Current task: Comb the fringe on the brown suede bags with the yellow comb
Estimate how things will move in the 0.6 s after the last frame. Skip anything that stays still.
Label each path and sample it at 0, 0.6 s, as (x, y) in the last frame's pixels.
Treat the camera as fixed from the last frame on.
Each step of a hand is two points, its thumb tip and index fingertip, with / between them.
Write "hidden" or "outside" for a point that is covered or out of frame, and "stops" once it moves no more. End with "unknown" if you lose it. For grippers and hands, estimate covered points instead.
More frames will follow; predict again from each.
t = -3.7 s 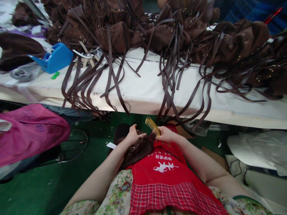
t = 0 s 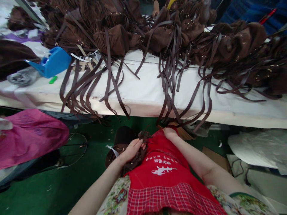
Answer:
yellow comb: (161, 128) (142, 137)
right hand: (161, 129)/(163, 132) (148, 141)/(151, 143)

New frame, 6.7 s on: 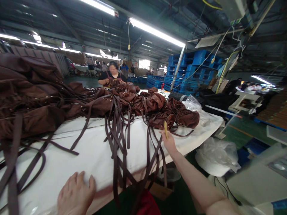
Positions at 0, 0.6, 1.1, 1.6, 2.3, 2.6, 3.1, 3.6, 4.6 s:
yellow comb: (165, 128) (147, 138) outside outside outside outside outside outside outside
brown suede fringed bag: (160, 120) (153, 131) (135, 184) outside hidden hidden hidden hidden hidden
left hand: (90, 178)/(82, 172) (89, 179)/(82, 173) (115, 187)/(110, 176) outside unknown
right hand: (162, 134)/(158, 134) (145, 143)/(141, 142) outside outside outside outside outside outside outside

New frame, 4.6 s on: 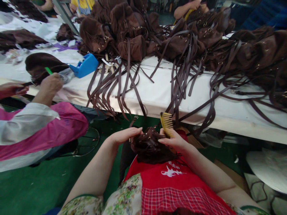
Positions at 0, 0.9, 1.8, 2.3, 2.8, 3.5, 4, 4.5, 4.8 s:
yellow comb: (167, 125) (145, 137) (162, 120) (163, 128) (177, 127) (156, 134) (156, 132) (165, 125) (154, 135)
brown suede fringed bag: (152, 147) (136, 158) (150, 158) (159, 156) (159, 155) (159, 157) (158, 155) stops
left hand: (144, 134)/(145, 137) (137, 139)/(141, 140) (159, 146)/(154, 148) (165, 144)/(168, 147) (162, 138)/(161, 144) (166, 139)/(162, 147) (165, 140)/(161, 147) (162, 138)/(158, 146) (163, 140)/(162, 148)
right hand: (159, 141)/(165, 140) (148, 160)/(143, 139) (162, 138)/(161, 136) (166, 139)/(165, 136) (172, 134)/(174, 134) (162, 138)/(164, 139) (161, 134)/(163, 137) (168, 128)/(168, 134) (159, 136)/(163, 138)

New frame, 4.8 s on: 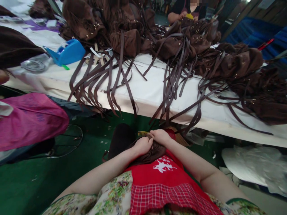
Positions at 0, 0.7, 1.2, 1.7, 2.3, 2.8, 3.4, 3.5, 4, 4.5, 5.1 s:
yellow comb: (144, 134) (155, 126) (145, 132) (148, 129) (157, 125) (150, 133) (160, 124) (154, 131) (149, 137) (164, 123) (153, 129)
brown suede fringed bag: (147, 152) (149, 148) (147, 149) (145, 147) (146, 146) (145, 146) stops
left hand: (153, 139)/(151, 147) (151, 138)/(149, 146) (149, 141)/(148, 145) (148, 135)/(146, 146) (148, 140)/(149, 150) unknown
right hand: (149, 134)/(153, 137) (158, 128)/(160, 131) (151, 134)/(154, 138) (152, 131)/(154, 133) (162, 127)/(164, 132) (156, 135)/(158, 137) (165, 126)/(166, 132) (161, 132)/(164, 138) (155, 139)/(159, 141) (167, 125)/(170, 130) (158, 132)/(161, 135)

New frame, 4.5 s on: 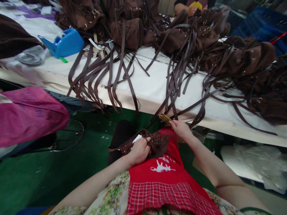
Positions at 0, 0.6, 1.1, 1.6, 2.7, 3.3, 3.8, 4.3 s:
yellow comb: (166, 120) (155, 126) (151, 133) (157, 124) (160, 143) (158, 130) (160, 122) (150, 135)
brown suede fringed bag: (147, 145) (145, 144) (146, 144) (146, 144) (143, 142) (145, 143) (143, 148) (142, 150)
right hand: (170, 122)/(172, 127) (161, 129)/(163, 132) (158, 134)/(161, 136) (164, 126)/(167, 132) (168, 150)/(164, 147) (159, 154)/(156, 147) (163, 135)/(159, 128) (156, 137)/(157, 139)

